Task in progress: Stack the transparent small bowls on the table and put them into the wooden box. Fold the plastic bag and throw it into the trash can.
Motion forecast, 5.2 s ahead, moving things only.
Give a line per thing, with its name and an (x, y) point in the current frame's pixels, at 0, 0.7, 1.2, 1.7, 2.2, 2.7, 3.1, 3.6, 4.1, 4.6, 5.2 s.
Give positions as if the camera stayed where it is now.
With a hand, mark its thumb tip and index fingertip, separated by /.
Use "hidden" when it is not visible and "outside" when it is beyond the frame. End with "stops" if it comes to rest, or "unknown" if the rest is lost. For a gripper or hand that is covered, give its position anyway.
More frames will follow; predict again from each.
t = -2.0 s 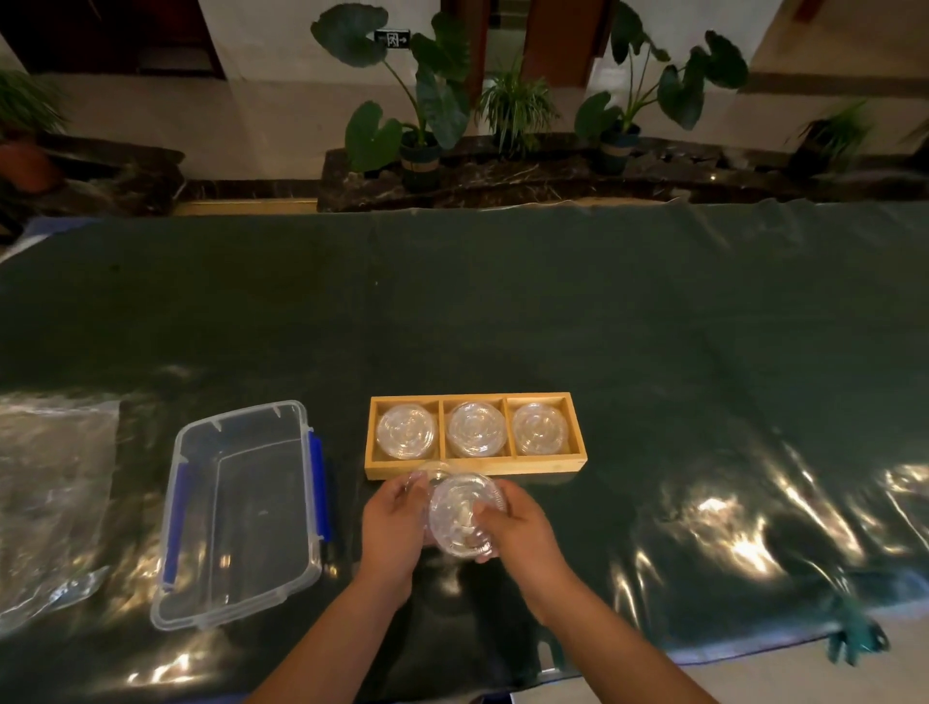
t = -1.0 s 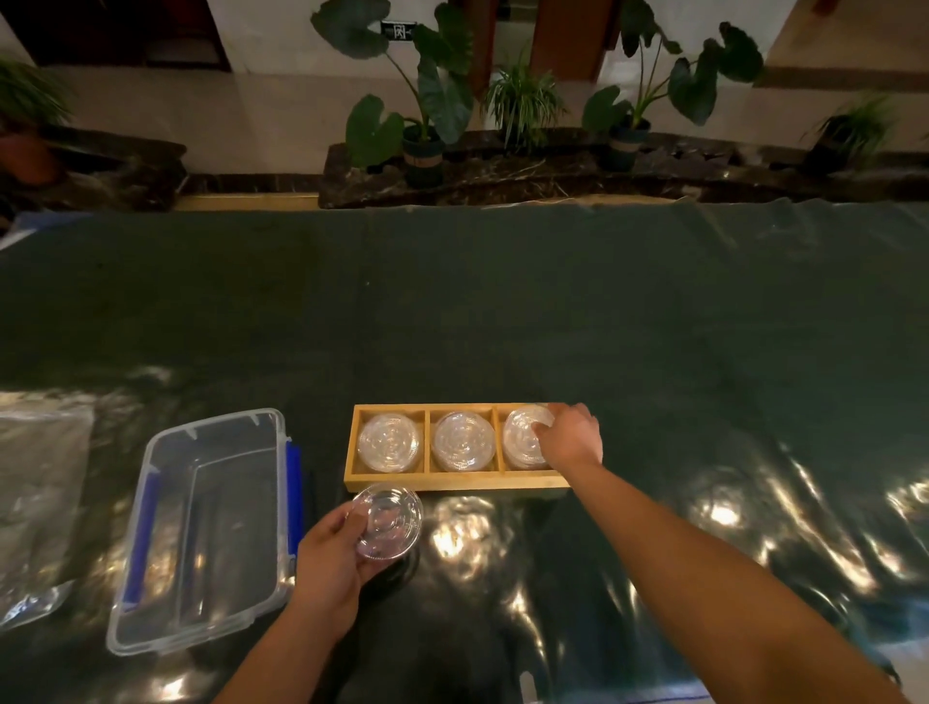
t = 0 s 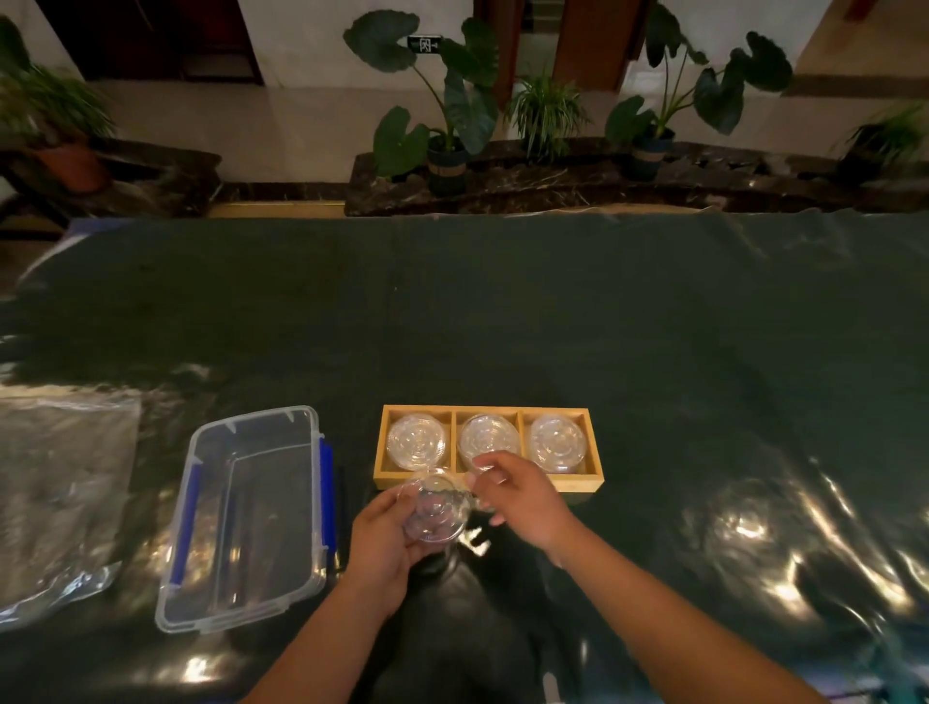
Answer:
small transparent bowl: (434, 505) (437, 467) (420, 433) (419, 443) stops
clear plastic bag: (55, 505) (55, 505) (55, 505) (55, 505) (55, 505) (55, 505) (55, 505) (55, 505) (72, 497) (45, 467) (41, 433)
left hand: (415, 493)/(425, 487) (379, 488)/(393, 488) (356, 471)/(352, 473) (358, 458)/(368, 463) (360, 457)/(368, 462) (269, 445)/(262, 421) (198, 482)/(168, 446) (11, 567)/outside outside outside outside
right hand: (469, 476)/(470, 464) (457, 469)/(458, 447) (430, 416)/(436, 406) (431, 424)/(441, 416) (432, 422)/(438, 408) (393, 424)/(395, 399) (279, 431)/(283, 398) (96, 502)/(105, 472) (32, 536)/(88, 529) (88, 474)/(73, 478) (140, 507)/(150, 494)

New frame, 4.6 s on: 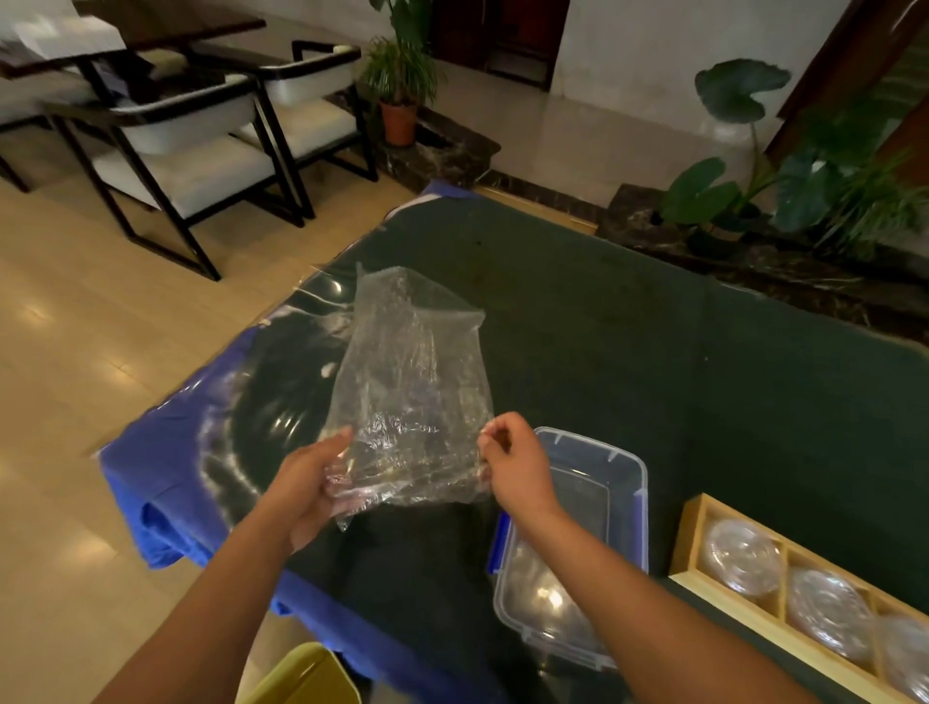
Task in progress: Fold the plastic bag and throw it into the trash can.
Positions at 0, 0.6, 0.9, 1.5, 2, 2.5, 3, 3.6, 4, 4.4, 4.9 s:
clear plastic bag: (411, 395) (466, 387) (559, 400) (702, 490) (783, 515) (740, 590) (755, 613) (804, 567) (800, 544) (797, 512) (790, 546)
left hand: (357, 439)/(365, 443) (394, 429)/(405, 408) (484, 463)/(477, 402) (632, 425)/(640, 429) (692, 460)/(710, 459) (768, 495)/(748, 458) (842, 465)/(843, 442) (723, 623)/(790, 585) (717, 444)/(652, 368) (731, 510)/(700, 489) (716, 530)/(703, 499)
right hand: (484, 438)/(483, 440) (595, 528)/(607, 520) (688, 582)/(692, 561) (880, 543)/(857, 532) outside outside outside outside outside outside outside

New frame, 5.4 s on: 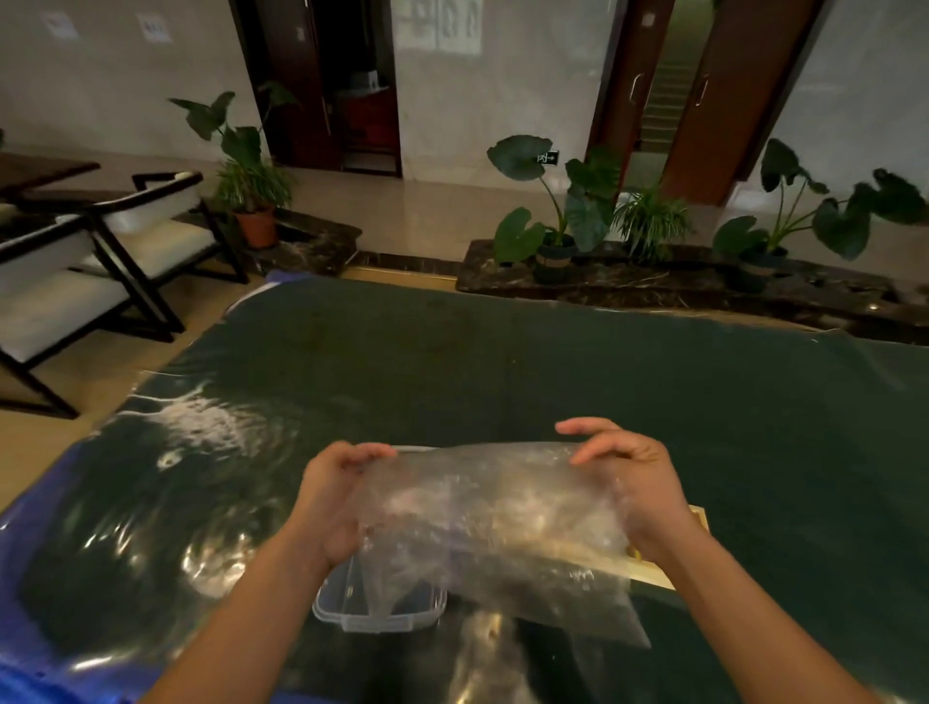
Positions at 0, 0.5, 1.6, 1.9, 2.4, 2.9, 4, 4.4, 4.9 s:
clear plastic bag: (501, 525) (518, 483) (503, 515) (490, 520) (501, 486) (509, 516) (492, 526) (497, 490) (505, 511)
left hand: (382, 455)/(403, 458) (436, 485)/(425, 385) (470, 469)/(431, 363) (463, 487)/(461, 477) (456, 473)/(454, 460) (435, 474)/(449, 462) (477, 535)/(484, 484) (488, 511)/(486, 470) (449, 498)/(471, 478)
right hand: (580, 467)/(572, 465) (639, 415)/(587, 421) (559, 481)/(556, 451) (570, 439)/(577, 404) (562, 473)/(561, 461) (572, 485)/(562, 471) (527, 484)/(523, 455) (506, 495)/(514, 475) (525, 505)/(517, 478)

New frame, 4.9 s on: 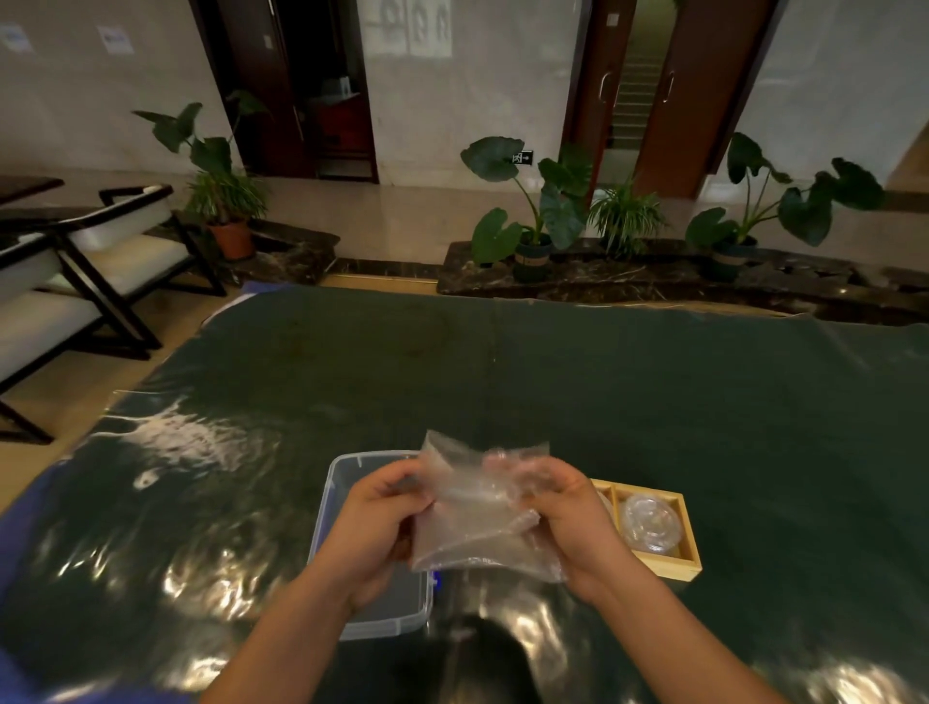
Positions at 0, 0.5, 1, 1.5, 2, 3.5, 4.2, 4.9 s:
clear plastic bag: (483, 508) (487, 503) (477, 489) (471, 492) (428, 489) outside outside outside
left hand: (428, 498)/(449, 478) (449, 508)/(433, 450) (449, 492)/(414, 434) (436, 519)/(440, 498) (369, 515)/(381, 516) outside outside outside
right hand: (502, 501)/(493, 474) (530, 491)/(504, 453) (502, 496)/(511, 468) (515, 462)/(508, 479) (467, 504)/(471, 478) outside outside/(93, 693) outside/(92, 685)

